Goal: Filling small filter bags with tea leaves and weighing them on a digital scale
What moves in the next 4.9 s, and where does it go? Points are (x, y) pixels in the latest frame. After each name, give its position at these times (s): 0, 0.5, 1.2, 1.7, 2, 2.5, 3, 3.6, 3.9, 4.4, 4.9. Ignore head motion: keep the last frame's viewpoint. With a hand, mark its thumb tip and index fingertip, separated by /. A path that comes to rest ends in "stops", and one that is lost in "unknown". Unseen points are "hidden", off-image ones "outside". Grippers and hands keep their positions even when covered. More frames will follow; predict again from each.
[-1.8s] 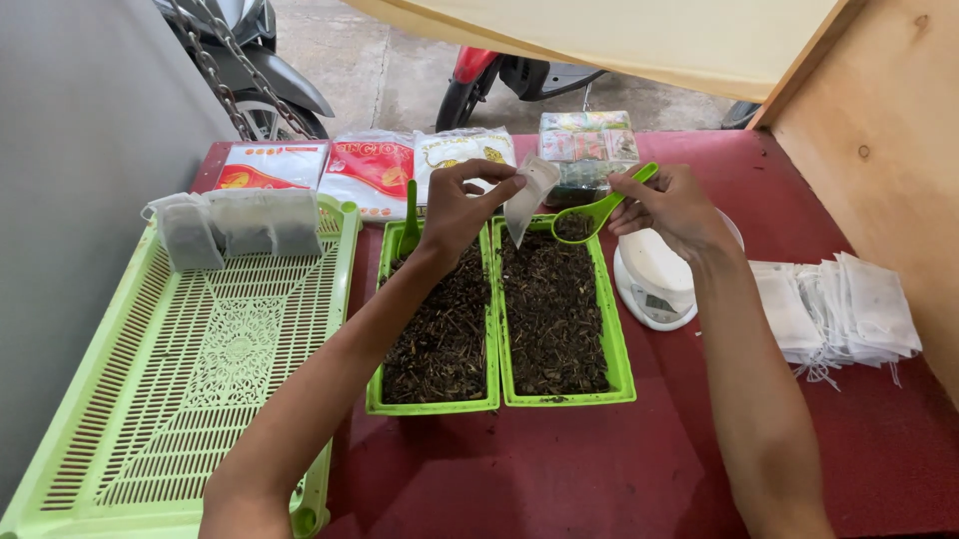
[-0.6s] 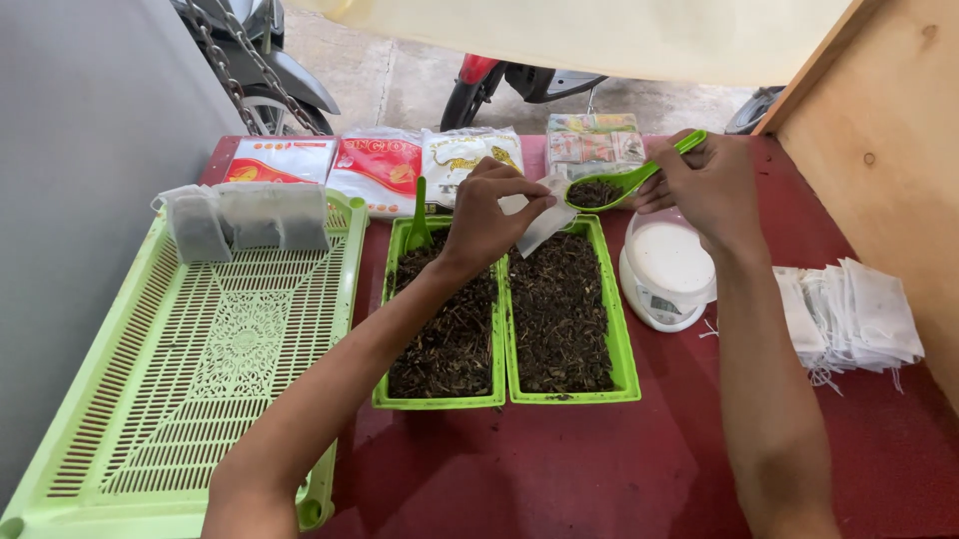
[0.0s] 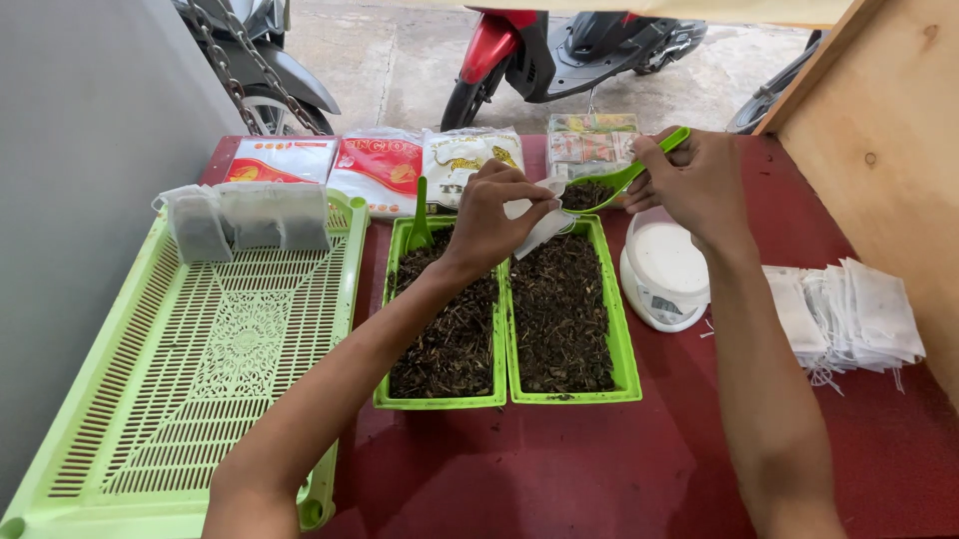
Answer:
white drawstring filter bag: (544, 225) (544, 228) (545, 223) (545, 227) (545, 233) (545, 229) (548, 224) (548, 226) (552, 226) (548, 203) (552, 195)
green plastic spoon: (620, 178) (604, 181) (589, 177) (578, 180) (586, 176) (588, 178) (575, 174) (568, 175) (566, 181) (674, 147) (590, 289)
left hand: (553, 198)/(553, 193) (559, 205)/(558, 198) (552, 200)/(553, 195) (552, 203)/(551, 198) (555, 201)/(558, 195) (557, 200)/(560, 196) (552, 198)/(553, 190) (549, 193)/(544, 190) (559, 197)/(547, 194) (555, 172)/(541, 175) (540, 163)/(546, 154)
right hand: (634, 143)/(629, 162) (602, 150)/(605, 167) (582, 150)/(589, 162) (578, 155)/(582, 164) (577, 162)/(582, 171) (582, 165)/(585, 176) (573, 155)/(583, 159) (570, 162)/(576, 161) (569, 175)/(572, 170) (682, 112)/(682, 134) (581, 269)/(589, 259)

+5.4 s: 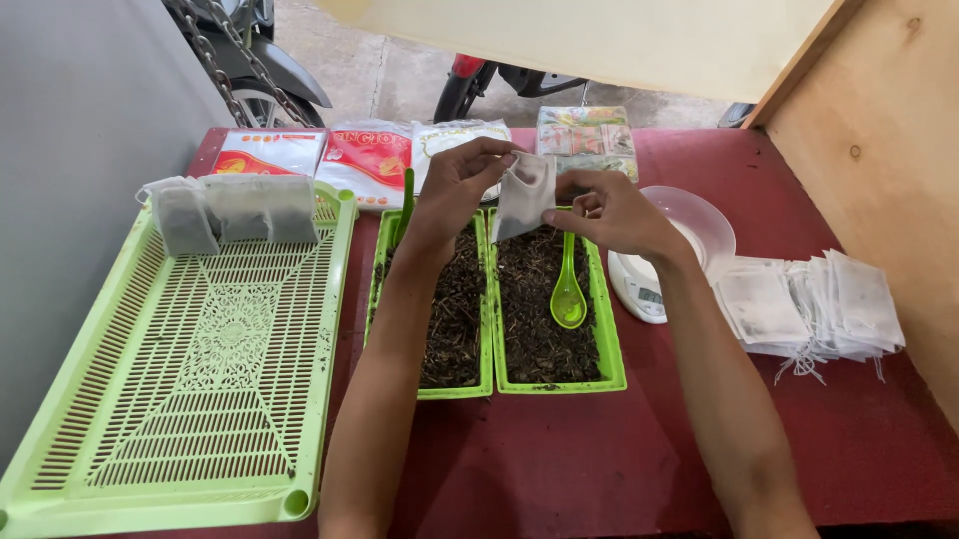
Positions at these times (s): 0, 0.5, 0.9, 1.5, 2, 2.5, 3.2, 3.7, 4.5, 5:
white drawstring filter bag: (524, 196) (556, 146) (560, 154) (562, 170) (555, 159) (558, 160) (561, 154) (547, 163) (559, 179) (556, 178)
left hand: (512, 157)/(525, 144) (543, 184)/(537, 173) (549, 209)/(539, 172) (548, 189)/(538, 171) (538, 188)/(532, 169) (541, 197)/(535, 182) (529, 187)/(524, 172) (550, 205)/(539, 177) (541, 182)/(536, 170) (549, 182)/(541, 166)
right hand: (548, 216)/(543, 195) (570, 175)/(580, 175) (555, 205)/(559, 190) (567, 190)/(565, 190) (561, 204)/(562, 175) (564, 200)/(577, 186) (575, 182)/(577, 185) (566, 195)/(570, 181) (563, 198)/(561, 179) (569, 186)/(565, 189)

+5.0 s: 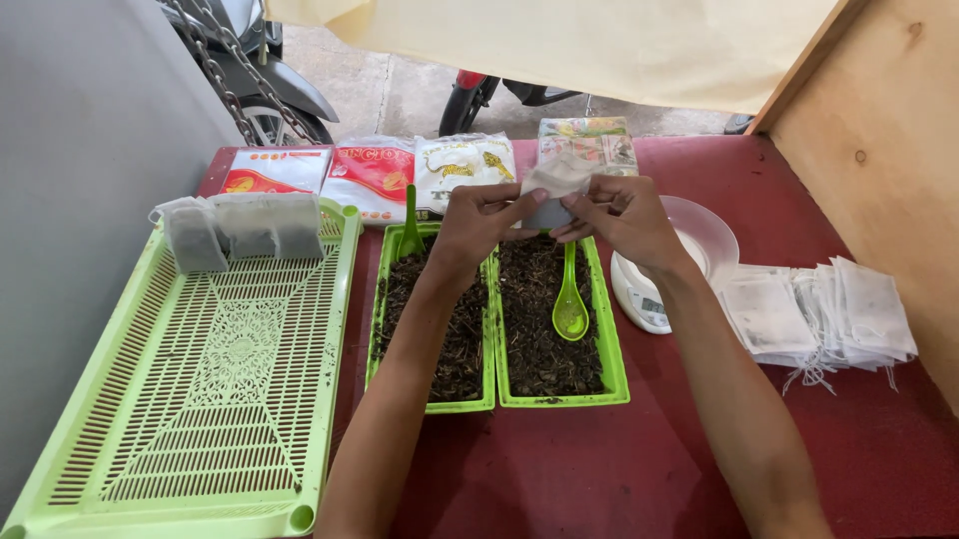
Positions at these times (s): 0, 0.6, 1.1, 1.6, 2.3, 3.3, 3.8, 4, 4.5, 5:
white drawstring filter bag: (553, 192) (555, 191) (555, 187) (553, 207) (542, 208) (541, 192) (551, 194) (546, 197) stops
left hand: (545, 196)/(538, 180) (550, 202)/(537, 193) (539, 199)/(531, 188) (549, 219)/(544, 206) (541, 215)/(533, 200) (535, 195)/(528, 196) (549, 194)/(543, 179) (562, 205)/(547, 181) (542, 211)/(535, 198) (556, 210)/(548, 199)
right hand: (566, 199)/(562, 201) (559, 205)/(561, 203) (567, 195)/(570, 192) (552, 208)/(558, 194) (537, 208)/(547, 200) (567, 196)/(574, 198) (566, 193)/(574, 187) (568, 194)/(573, 196) (563, 194)/(566, 192) (557, 199)/(555, 187)

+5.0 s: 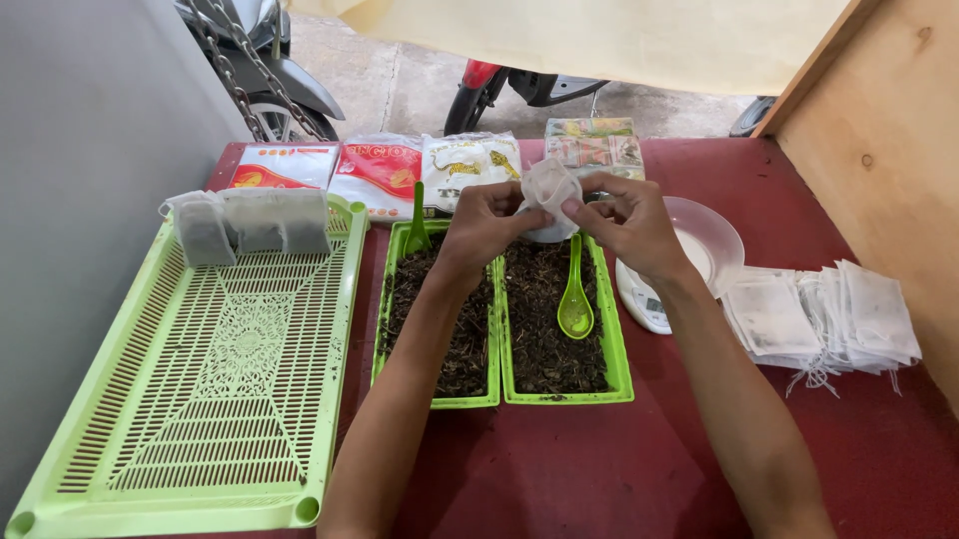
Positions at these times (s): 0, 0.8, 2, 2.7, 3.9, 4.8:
white drawstring filter bag: (550, 198) (562, 201) (560, 208) (545, 223) (558, 217) (552, 228)
left hand: (563, 208)/(555, 198) (550, 191)/(545, 179) (549, 191)/(546, 176) (534, 197)/(539, 188) (546, 209)/(528, 180) (547, 213)/(547, 196)
right hand: (564, 197)/(563, 186) (571, 209)/(583, 196) (542, 261)/(548, 205) (542, 281)/(535, 231) (575, 210)/(580, 208) (568, 237)/(578, 199)

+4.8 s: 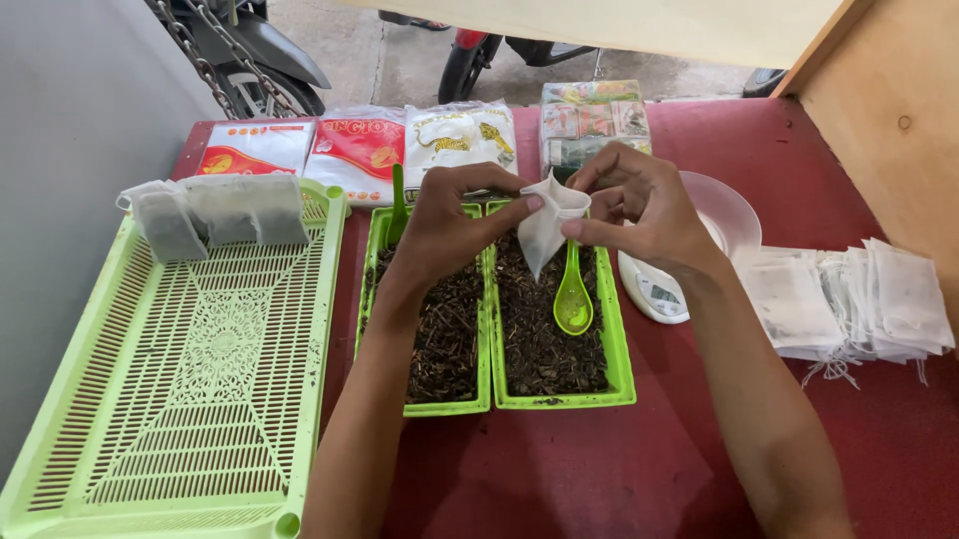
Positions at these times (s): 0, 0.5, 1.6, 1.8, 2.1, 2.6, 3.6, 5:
white drawstring filter bag: (545, 222) (537, 214) (505, 185) (502, 183) (512, 191) (508, 196) (517, 212) (519, 204)
green plastic spoon: (572, 283) (572, 283) (571, 281) (569, 274) (571, 255) (609, 213) (587, 206) (586, 207)
left hand: (539, 205)/(539, 186) (521, 187)/(521, 178) (487, 165)/(486, 150) (492, 169)/(489, 152) (496, 179)/(495, 158) (501, 179)/(496, 161) (514, 191)/(503, 179) (510, 185)/(505, 166)
right hand: (564, 230)/(575, 186) (580, 191)/(586, 161) (558, 269)/(579, 255) (561, 255)/(575, 244) (562, 234)/(576, 240) (595, 187)/(603, 177) (579, 189)/(586, 168) (586, 187)/(597, 178)

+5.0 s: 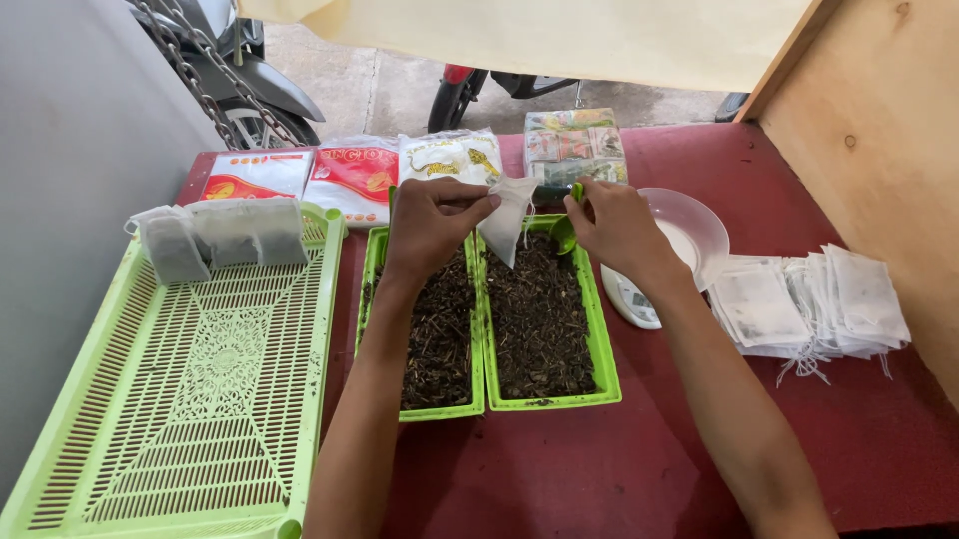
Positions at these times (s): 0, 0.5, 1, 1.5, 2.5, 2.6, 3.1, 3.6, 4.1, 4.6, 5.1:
white drawstring filter bag: (506, 219) (508, 224) (508, 223) (504, 222) (506, 224) (508, 221) (508, 222) (509, 228) (518, 243) (521, 250) (526, 259)
green plastic spoon: (568, 222) (562, 228) (553, 230) (550, 239) (560, 223) (560, 223) (572, 219) (587, 209) (608, 205) (607, 200) (598, 206)
left hand: (497, 201)/(492, 185) (500, 204)/(498, 186) (496, 203)/(495, 189) (494, 201)/(491, 188) (498, 204)/(493, 188) (499, 200)/(494, 188) (495, 204)/(495, 186) (495, 206)/(501, 191) (513, 220)/(514, 206) (517, 226)/(524, 212) (530, 236)/(535, 221)
right hand: (567, 204)/(577, 195) (564, 214)/(569, 222) (554, 222)/(549, 222) (557, 229)/(552, 236) (560, 214)/(561, 218) (561, 215)/(559, 216) (576, 204)/(574, 204) (600, 182)/(599, 190) (621, 166)/(618, 180) (623, 166)/(621, 180) (609, 172)/(608, 183)

